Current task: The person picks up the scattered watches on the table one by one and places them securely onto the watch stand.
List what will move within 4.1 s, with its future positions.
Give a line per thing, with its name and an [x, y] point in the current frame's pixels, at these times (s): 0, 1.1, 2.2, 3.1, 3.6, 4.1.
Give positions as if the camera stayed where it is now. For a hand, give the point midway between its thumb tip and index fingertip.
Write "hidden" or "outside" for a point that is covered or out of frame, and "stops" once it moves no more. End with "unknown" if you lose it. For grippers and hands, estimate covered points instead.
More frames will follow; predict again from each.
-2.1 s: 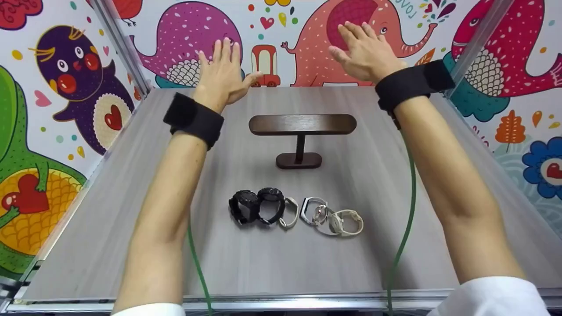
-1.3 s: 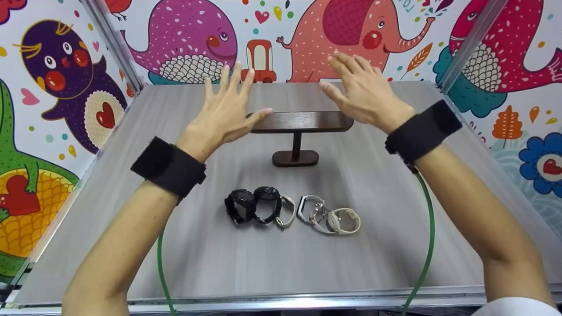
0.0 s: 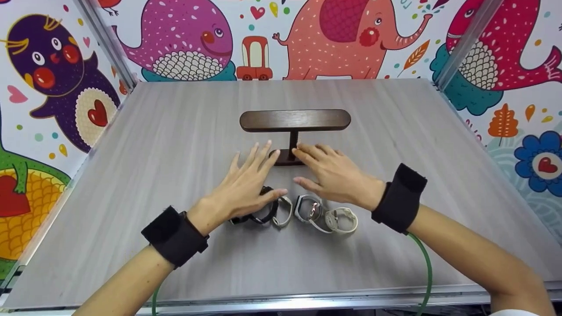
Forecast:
white fitness band with dark screen: [306, 209] [299, 206] [303, 180] [313, 162] [352, 135] [359, 119]
left hand: [282, 174] [292, 204] [291, 190] [291, 165] [258, 142] [254, 128]
right hand: [293, 168] [298, 212] [300, 186] [311, 168] [348, 142] [355, 125]

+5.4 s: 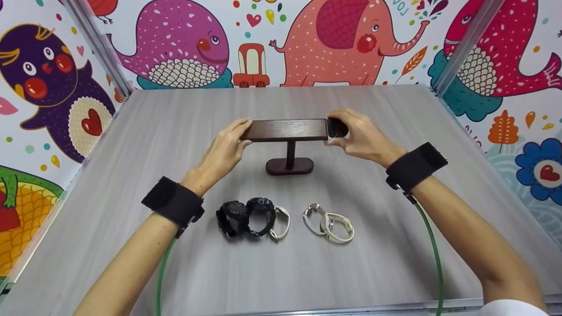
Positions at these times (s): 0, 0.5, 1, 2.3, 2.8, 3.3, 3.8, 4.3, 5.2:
white fitness band with dark screen: [332, 128] [314, 129] [302, 129] stops
chunky black sports watch: [233, 217] [233, 217] [233, 217] [233, 217] [233, 217] [224, 218] [220, 219] [220, 213] [245, 183]
left hand: [251, 133] [251, 134] [251, 134] [239, 170] [240, 197] [234, 215] [235, 221] [235, 214] [259, 184]
right hand: [326, 135] [309, 135] [299, 134] [274, 158] [250, 189] [241, 204] [240, 207] [241, 207] [261, 184]

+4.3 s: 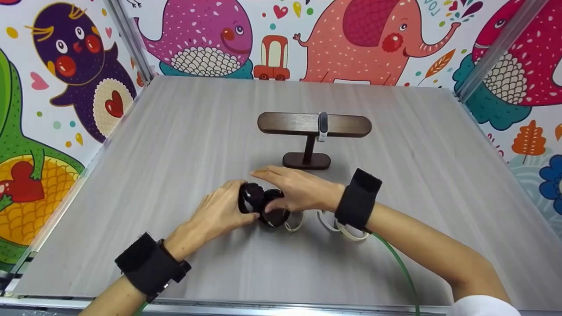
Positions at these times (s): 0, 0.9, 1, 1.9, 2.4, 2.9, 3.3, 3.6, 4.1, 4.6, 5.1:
chunky black sports watch: [251, 197] [281, 171] [283, 169] [304, 166] [334, 160] [374, 151] [389, 141] [387, 131] [376, 127] [364, 126] [358, 125]
left hand: [251, 203] [279, 175] [282, 172] [302, 167] [285, 147] [270, 135] [267, 128] [271, 125] stops
right hand: [258, 197] [282, 175] [283, 173] [304, 171] [329, 165] [370, 157] [386, 147] [386, 137] [375, 131] [362, 129] [355, 129]

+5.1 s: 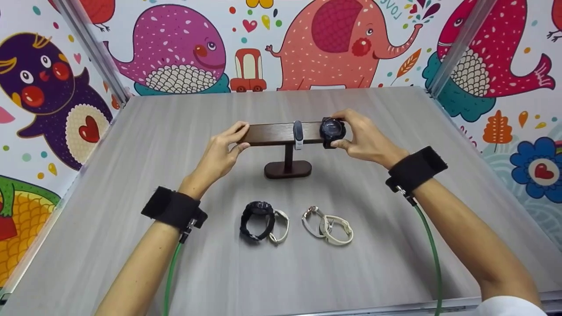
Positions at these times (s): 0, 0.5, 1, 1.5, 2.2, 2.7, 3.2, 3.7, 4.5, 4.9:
chunky black sports watch: [332, 131] [322, 131] [318, 131] stops
right hand: [331, 134] [321, 135] [317, 136] [314, 136] [312, 136] [312, 136] [312, 137] [311, 136] [279, 182] [273, 195]

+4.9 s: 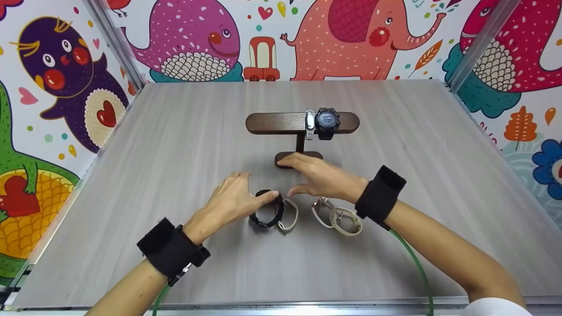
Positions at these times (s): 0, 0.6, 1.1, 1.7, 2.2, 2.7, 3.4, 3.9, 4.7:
round black sports watch: [266, 209] [268, 203] [266, 200] [268, 191] [272, 181] [277, 171] [280, 170] [253, 156] [236, 132]
left hand: [261, 187] [270, 213] [271, 208] [273, 196] [275, 182] [279, 175] [280, 176] [254, 162] [236, 137]
right hand: [282, 183] [277, 208] [271, 207] [272, 200] [274, 190] [281, 177] [288, 174] [321, 148] [354, 126]

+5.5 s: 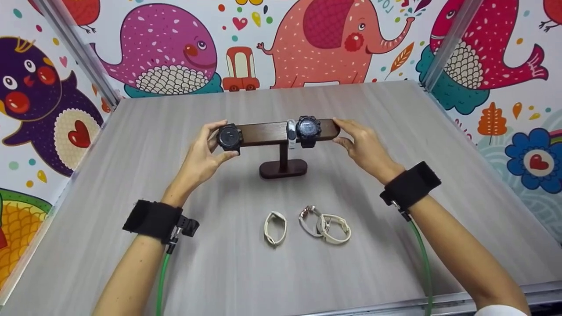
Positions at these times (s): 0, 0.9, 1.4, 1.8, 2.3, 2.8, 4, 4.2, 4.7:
round black sports watch: [230, 138] [241, 135] [246, 134] [252, 134] [264, 133] [273, 132] stops
left hand: [231, 142] [243, 141] [250, 142] [258, 143] [269, 142] [277, 142] [280, 146] [284, 164] [305, 208]
right hand: [333, 132] [333, 133] [334, 133] [334, 133] [335, 133] [336, 133] [337, 140] [335, 156] [326, 204]

